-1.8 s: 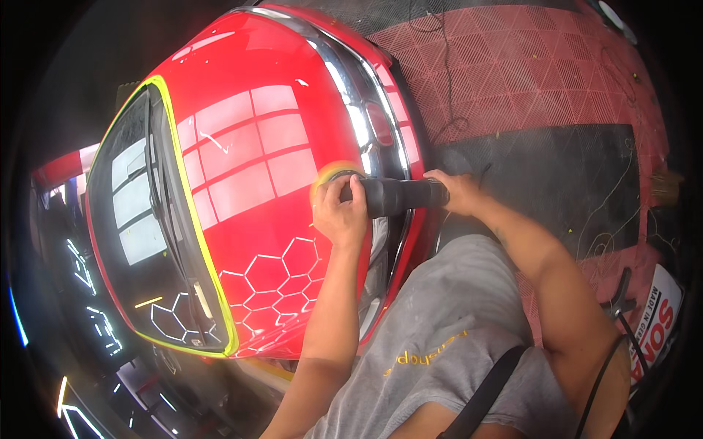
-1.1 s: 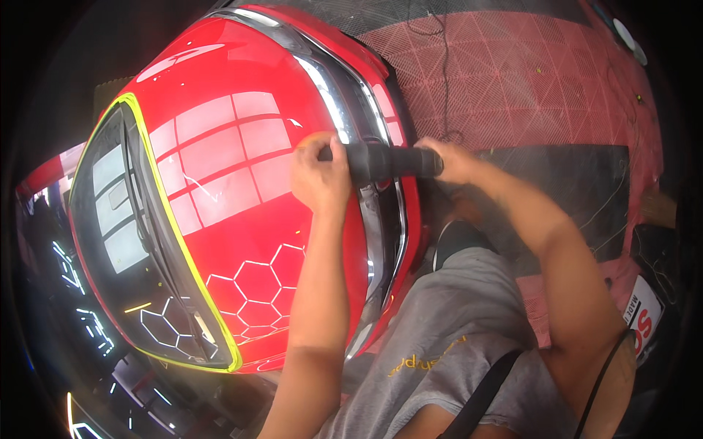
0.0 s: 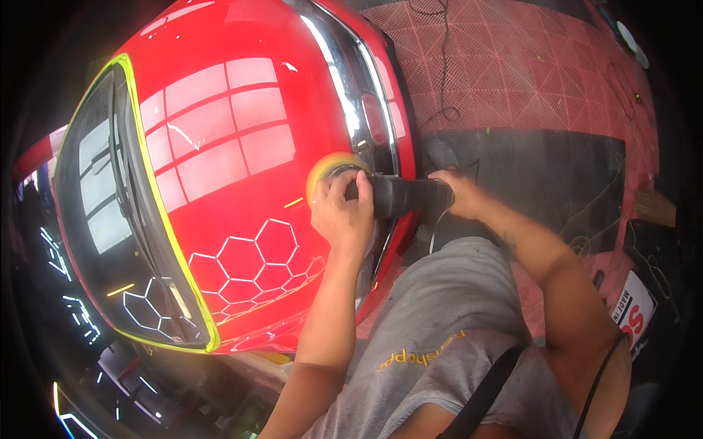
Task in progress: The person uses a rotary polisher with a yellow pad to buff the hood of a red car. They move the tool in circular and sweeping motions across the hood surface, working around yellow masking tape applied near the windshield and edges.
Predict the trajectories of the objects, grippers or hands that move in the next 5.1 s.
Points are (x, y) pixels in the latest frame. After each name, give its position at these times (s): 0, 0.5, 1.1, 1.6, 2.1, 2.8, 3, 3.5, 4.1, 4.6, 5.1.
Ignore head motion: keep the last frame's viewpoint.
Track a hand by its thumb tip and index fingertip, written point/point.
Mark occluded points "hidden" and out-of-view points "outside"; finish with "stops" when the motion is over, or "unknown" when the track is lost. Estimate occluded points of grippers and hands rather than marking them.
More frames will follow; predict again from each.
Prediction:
black rotary polisher with yellow pad: (387, 195) (372, 228) (356, 127) (369, 269) (371, 248) (380, 122) (389, 181) (376, 287) (343, 295) (346, 171) (343, 261)
left hand: (361, 175)/(355, 176) (334, 211)/(327, 209) (305, 93)/(295, 98) (328, 267)/(323, 266) (344, 243)/(340, 242) (346, 88)/(332, 89) (360, 156)/(348, 155) (358, 290)/(352, 288) (291, 284)/(286, 281) (281, 130)/(271, 133) (278, 242)/(276, 240)
right hand: (439, 202)/(431, 176) (433, 229)/(422, 198) (420, 149)/(412, 122) (430, 258)/(414, 236) (418, 241)/(412, 218) (435, 154)/(426, 126) (438, 202)/(432, 176) (423, 279)/(419, 259) (400, 293)/(389, 271) (418, 202)/(408, 162) (416, 268)/(404, 238)

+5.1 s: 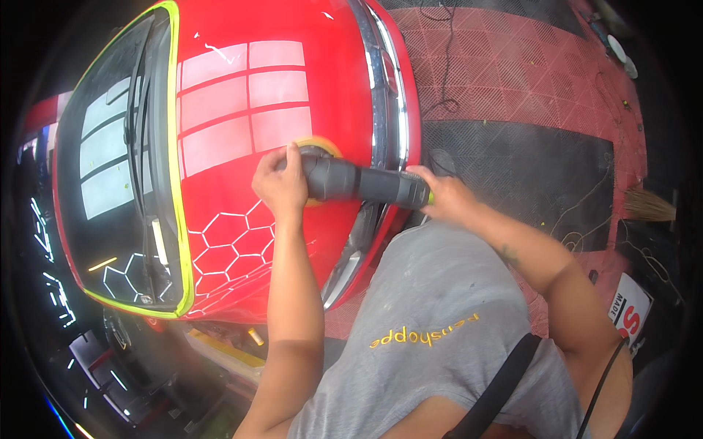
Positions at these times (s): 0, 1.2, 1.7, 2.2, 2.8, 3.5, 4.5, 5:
black rotary polisher with yellow pad: (351, 181) (309, 92) (323, 147) (264, 239) (229, 261) (255, 137) (231, 231) (219, 102)
left hand: (292, 144)/(288, 150) (245, 72)/(239, 76) (257, 148)/(255, 150) (207, 247)/(216, 246) (181, 265)/(187, 263) (191, 128)/(197, 129) (173, 226)/(181, 225) (172, 82)/(176, 92)
right hand: (422, 205)/(412, 169) (383, 115)/(374, 78) (413, 146)/(381, 105) (338, 232)/(300, 192) (282, 260)/(255, 218) (332, 151)/(324, 111) (306, 232)/(275, 203) (289, 114)/(270, 78)

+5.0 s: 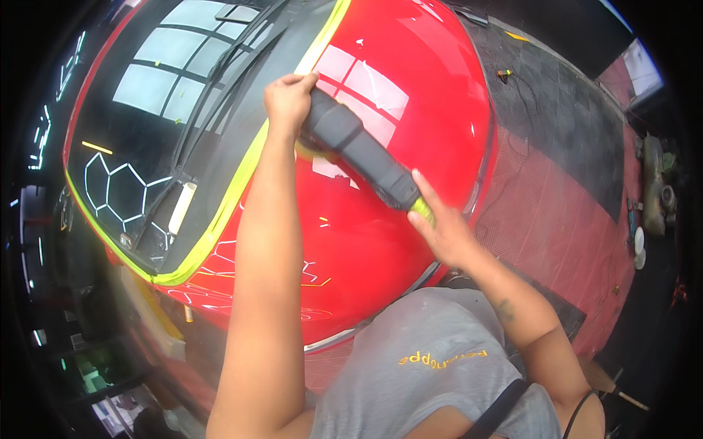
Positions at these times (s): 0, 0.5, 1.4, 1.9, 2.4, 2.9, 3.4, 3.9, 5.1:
black rotary polisher with yellow pad: (353, 143) (327, 180) (362, 210) (378, 199) (309, 299) (289, 264) (368, 141) (299, 233) (409, 181)
left hand: (315, 73)/(307, 82) (281, 110)/(279, 115) (318, 144)/(310, 149) (334, 132)/(325, 136) (250, 251)/(250, 252) (230, 211)/(229, 211) (328, 74)/(318, 76) (241, 172)/(239, 173) (377, 109)/(365, 111)
right hand: (412, 216)/(418, 170) (390, 250)/(392, 203) (421, 271)/(426, 225) (436, 259)/(439, 216) (374, 334)/(367, 301) (361, 308)/(346, 280) (426, 209)/(427, 168) (369, 283)/(356, 248) (446, 253)/(461, 201)

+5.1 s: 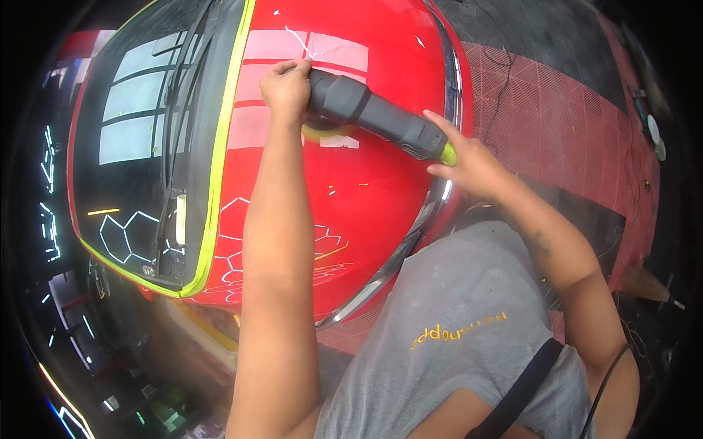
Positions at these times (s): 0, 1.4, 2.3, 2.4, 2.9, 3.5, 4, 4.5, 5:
black rotary polisher with yellow pad: (366, 109) (343, 117) (328, 250) (341, 238) (407, 95) (389, 224) (368, 213) (404, 88) (382, 215)
left hand: (309, 58)/(302, 65) (283, 70)/(279, 74) (254, 225)/(256, 229) (266, 207)/(268, 211) (359, 39)/(349, 45) (331, 175)/(327, 181) (299, 165)/(298, 170) (354, 32)/(345, 38) (319, 168)/(316, 173)
right hand: (434, 169)/(428, 109) (407, 169)/(401, 121) (396, 276)/(375, 238) (408, 269)/(393, 223) (453, 148)/(465, 114) (437, 266)/(444, 216) (420, 254)/(425, 200) (448, 137)/(458, 105) (431, 261)/(438, 209)

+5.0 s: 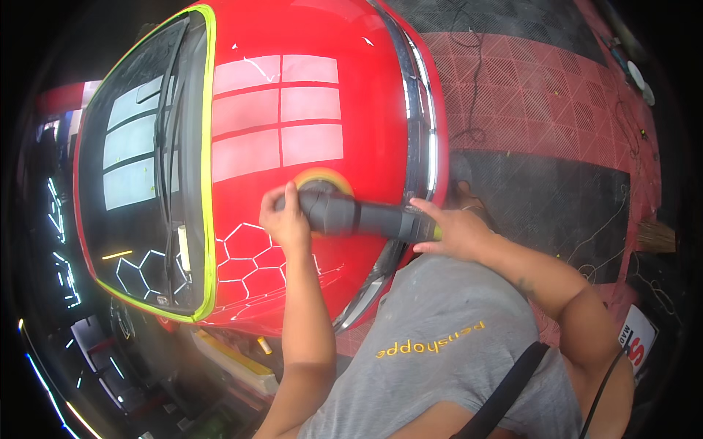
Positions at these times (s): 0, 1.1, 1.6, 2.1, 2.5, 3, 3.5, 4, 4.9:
black rotary polisher with yellow pad: (357, 216) (405, 99) (394, 234) (421, 188) (422, 132) (422, 143) (424, 103) (426, 179) (426, 96)
left hand: (289, 183)/(288, 188) (354, 58)/(347, 65) (343, 209)/(341, 209) (405, 160)/(401, 159) (408, 88)/(401, 90) (410, 96)/(405, 95) (411, 58)/(404, 60) (416, 134)/(410, 135) (410, 53)/(404, 54)
right hand: (416, 253)/(415, 200) (454, 146)/(453, 109) (449, 259)/(444, 216) (466, 212)/(465, 200) (465, 169)/(465, 161) (467, 178)/(466, 172) (463, 153)/(463, 146) (460, 209)/(462, 200) (463, 148)/(462, 140)

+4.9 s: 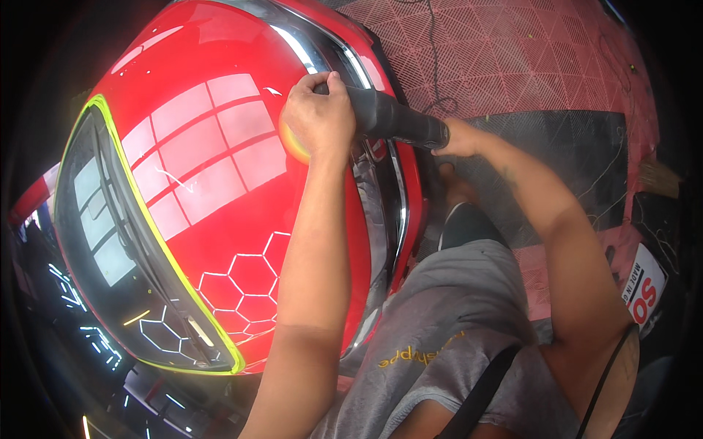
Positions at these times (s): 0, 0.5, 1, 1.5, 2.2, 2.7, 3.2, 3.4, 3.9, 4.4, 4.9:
black rotary polisher with yellow pad: (373, 114) (386, 181) (385, 222) (362, 140) (393, 294) (376, 278) (377, 262) (347, 308) (285, 352) (350, 306) (337, 320)
left hand: (334, 78)/(327, 79) (362, 157)/(353, 156) (337, 207)/(330, 205) (297, 111)/(291, 113) (359, 309)/(355, 312) (322, 285)/(320, 283) (315, 281)/(315, 281) (296, 325)/(297, 323) (241, 359)/(243, 357) (298, 336)/(298, 334) (290, 343)/(290, 341)
right hand: (435, 155)/(432, 141) (445, 204)/(444, 190) (443, 222)/(445, 203) (434, 171)/(436, 157) (443, 266)/(439, 254) (442, 274)/(434, 242) (450, 259)/(445, 227) (418, 301)/(412, 274) (346, 340)/(314, 320) (422, 283)/(399, 262) (406, 295)/(383, 276)

